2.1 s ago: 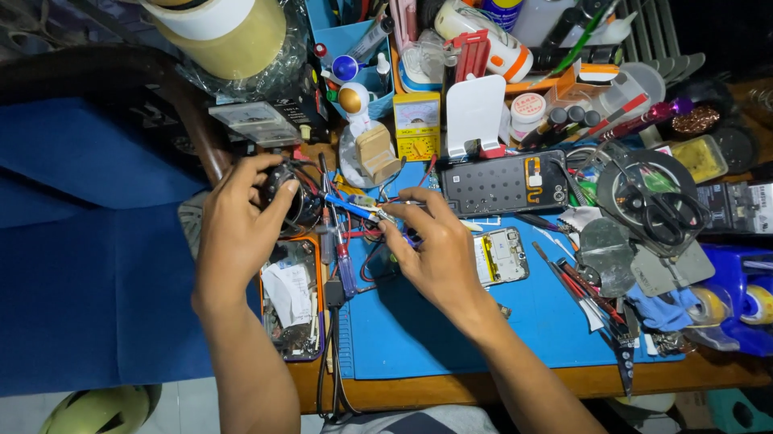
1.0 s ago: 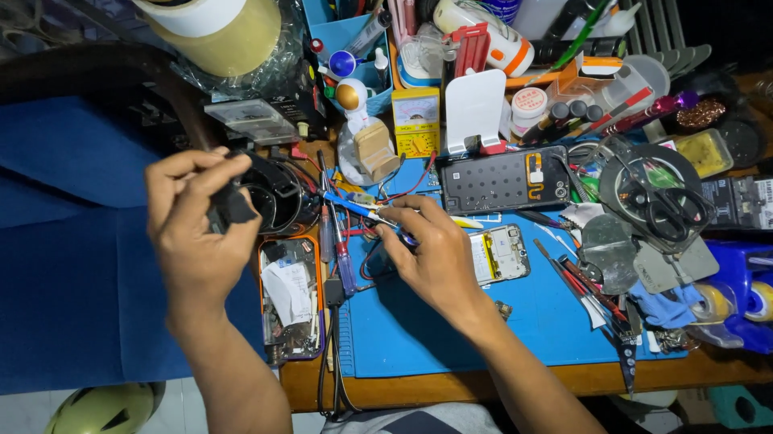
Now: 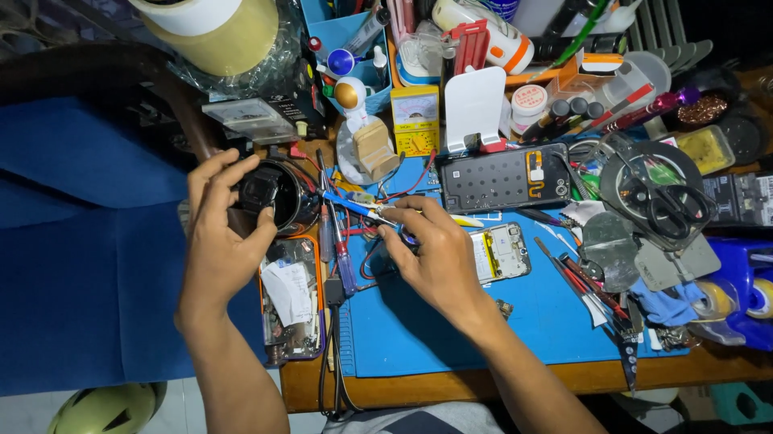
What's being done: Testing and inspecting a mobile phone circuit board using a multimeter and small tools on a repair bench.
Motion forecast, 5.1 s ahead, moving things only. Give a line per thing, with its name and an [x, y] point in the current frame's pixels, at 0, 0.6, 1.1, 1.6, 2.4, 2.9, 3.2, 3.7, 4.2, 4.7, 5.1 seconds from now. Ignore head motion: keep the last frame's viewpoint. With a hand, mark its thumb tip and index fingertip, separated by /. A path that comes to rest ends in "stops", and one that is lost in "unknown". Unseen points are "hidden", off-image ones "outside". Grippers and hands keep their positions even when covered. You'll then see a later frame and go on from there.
red test probe: hidden hidden hidden hidden hidden hidden hidden hidden [378, 260] [406, 279] [513, 276]
blue-handled small tool: [351, 205] hidden hidden hidden hidden [339, 197] [347, 203] [354, 197] [374, 190] stops
small bottle with green cap: hidden [394, 254] [394, 254] [394, 254] [394, 254] [394, 254] [394, 254] [399, 243] [406, 238] [412, 234] [417, 230]
left hand: [267, 215]/[257, 161] [367, 224]/[366, 209] [364, 206]/[377, 190] [376, 199]/[375, 187] [383, 187]/[380, 192] [360, 245]/[376, 212] [365, 246]/[373, 232] [364, 234]/[374, 231] [367, 233]/[375, 227] [348, 221]/[363, 210] [359, 229]/[362, 233]
right hand: [385, 226]/[382, 214] [456, 203]/[448, 194] [495, 213]/[490, 201] [491, 219]/[489, 208] [460, 240]/[456, 227] [409, 255]/[400, 243] [416, 246]/[406, 234] [408, 243]/[404, 226] [389, 258]/[374, 229] [409, 238]/[379, 244] [506, 288]/[495, 274]

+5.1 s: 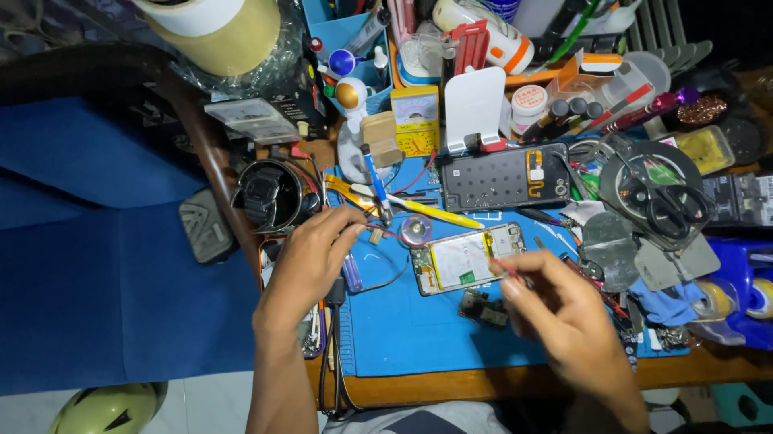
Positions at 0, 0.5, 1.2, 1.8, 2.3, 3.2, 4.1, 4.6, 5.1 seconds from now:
yellow analog multimeter: [415, 122] [415, 122] [415, 122] [415, 122] [415, 122] [423, 121] [399, 105] [483, 109] [486, 112]
red test probe: [513, 275] [500, 351] [492, 335] [535, 319] [530, 317] [523, 318] [514, 321] [512, 323] [508, 320]
black test probe: hidden [531, 363] [521, 351] [551, 325] [545, 323] [537, 323] [529, 327] [527, 329] [526, 334]
yellow and white toothbrush: [425, 210] [425, 210] [424, 207] [389, 255] [399, 264] stops
blue-handled small tool: [376, 182] [376, 182] [337, 176] [353, 192] stops
left hand: [361, 227]/[363, 231] [384, 232]/[386, 211] [388, 216]/[393, 185] [365, 239]/[378, 226] [391, 149]/[399, 125] [406, 126]/[407, 82] [383, 104]/[375, 70] [467, 109]/[462, 68] [475, 114]/[460, 66]
right hand: [506, 287]/[495, 273] [497, 367]/[482, 336] [488, 353]/[471, 323] [518, 323]/[506, 295] [507, 321]/[498, 293] [500, 321]/[494, 293] [493, 325]/[484, 299] stops

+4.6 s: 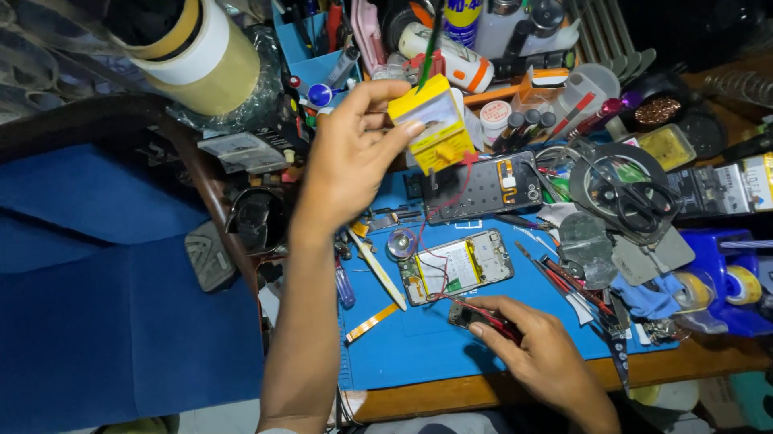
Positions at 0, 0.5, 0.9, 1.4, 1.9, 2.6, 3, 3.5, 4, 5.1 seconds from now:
red test probe: [494, 323] [489, 320] [488, 321] [486, 324] [489, 326] [488, 325] [486, 322] [480, 324] [489, 341] [512, 342]
black test probe: [508, 328] [507, 333] [507, 335] [507, 339] [509, 340] [508, 338] [507, 336] [505, 342] [515, 352] [501, 364]
left hand: [420, 127]/[412, 91] [432, 130]/[415, 90] [419, 126]/[403, 87] [424, 138]/[419, 96] [421, 129]/[418, 92] [430, 132]/[412, 80] [445, 150]/[411, 83] [427, 218]/[407, 247] [501, 374]/[491, 308] [490, 312]/[530, 297]
right hand: [474, 328]/[465, 304] [474, 332]/[461, 304] [478, 336]/[464, 307] [473, 339]/[460, 310] [473, 340]/[461, 311] [474, 339]/[460, 309] [473, 337]/[459, 308] [485, 343]/[462, 311] [509, 358]/[493, 338] [497, 375]/[492, 358]

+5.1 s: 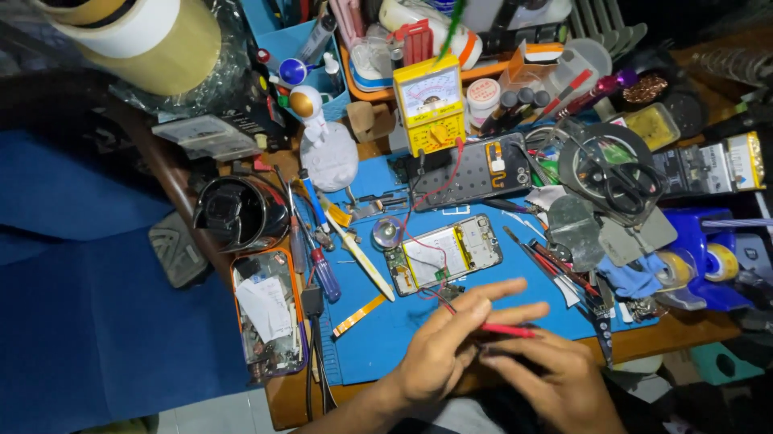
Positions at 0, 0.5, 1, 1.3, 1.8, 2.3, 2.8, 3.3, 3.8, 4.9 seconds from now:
red test probe: [507, 330] [456, 388] [507, 338] [494, 328] [444, 341] [521, 369] [511, 381] [608, 350] hidden [461, 402]
black test probe: [495, 352] [600, 331] [496, 363] [565, 348] [671, 347] [618, 349] [562, 352] [502, 354] hidden [694, 371]
left hand: [487, 303]/[524, 284] [481, 346]/[492, 357] [483, 314]/[527, 319] [474, 302]/[503, 319] [469, 344]/[494, 351] [509, 345]/[550, 333] [485, 347]/[504, 333] [513, 323]/[537, 333] [585, 361]/[603, 353] [469, 342]/[491, 352]
right hand: [491, 363]/[486, 346] [582, 329]/[572, 312] [513, 377]/[514, 365] [550, 346]/[552, 325] [682, 362]/[680, 336] [515, 409]/[504, 380] [515, 393]/[509, 324] [598, 366]/[593, 347] [530, 417]/[511, 362] [708, 388]/[692, 344]

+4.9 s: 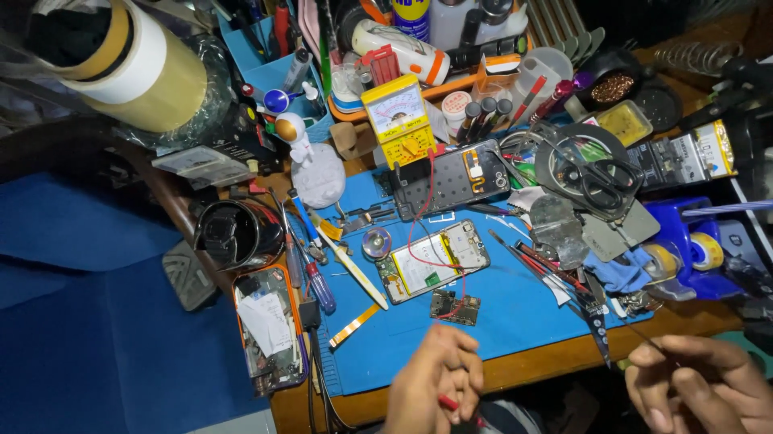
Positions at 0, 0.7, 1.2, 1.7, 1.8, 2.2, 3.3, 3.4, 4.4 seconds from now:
red test probe: [448, 403] [575, 401] [562, 387] [524, 424] [514, 433] [498, 428] hidden hidden [660, 286]
black test probe: [676, 360] hidden hidden hidden [522, 396] hidden hidden hidden [246, 386]
left hand: [454, 343]/[476, 352] [521, 351]/[601, 363] [491, 334]/[563, 358] [401, 344]/[519, 323] [432, 362]/[533, 317] [472, 388]/[524, 302] [417, 388]/[529, 342] [472, 403]/[533, 341] [258, 410]/[261, 393]
right hand: [691, 376]/[672, 333] [582, 418]/[614, 366] [578, 393]/[569, 369] outside/[543, 377] outside/[535, 381] [529, 419]/[523, 342] outside outside/[464, 432] [698, 276]/[682, 283]

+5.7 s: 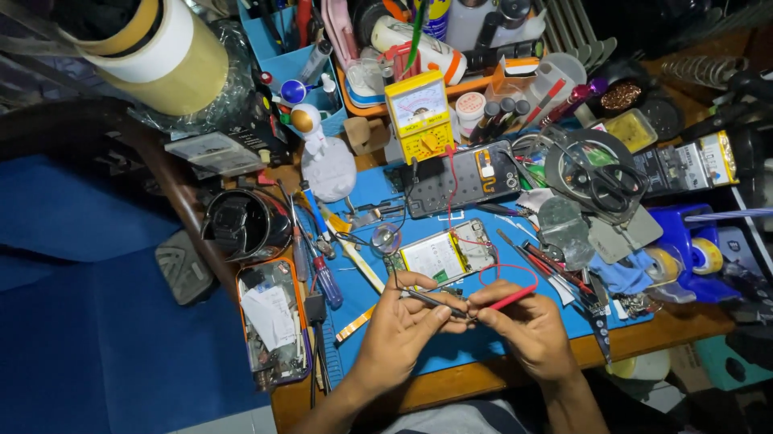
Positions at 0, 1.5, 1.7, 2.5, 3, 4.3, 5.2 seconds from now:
red test probe: [508, 300] [502, 295] [502, 296] [507, 302] [542, 316] [508, 300] [509, 288]
black test probe: [429, 300] [428, 295] [427, 294] [427, 293] [418, 270] [416, 291] [403, 298]
small phone circuit board: [457, 306] [455, 300] [454, 300] [454, 300] [461, 303] [462, 303] [473, 289]
left hand: [448, 311]/[435, 287] [445, 302]/[437, 284] [445, 304]/[437, 284] [444, 302]/[434, 280] [417, 264]/[422, 265] [443, 294]/[438, 284] [425, 284]/[423, 278]
right hand: [482, 315]/[472, 302] [477, 312]/[468, 298] [477, 313]/[468, 299] [481, 316]/[471, 304] [511, 302]/[500, 286] [463, 322]/[477, 291] [476, 308]/[482, 289]

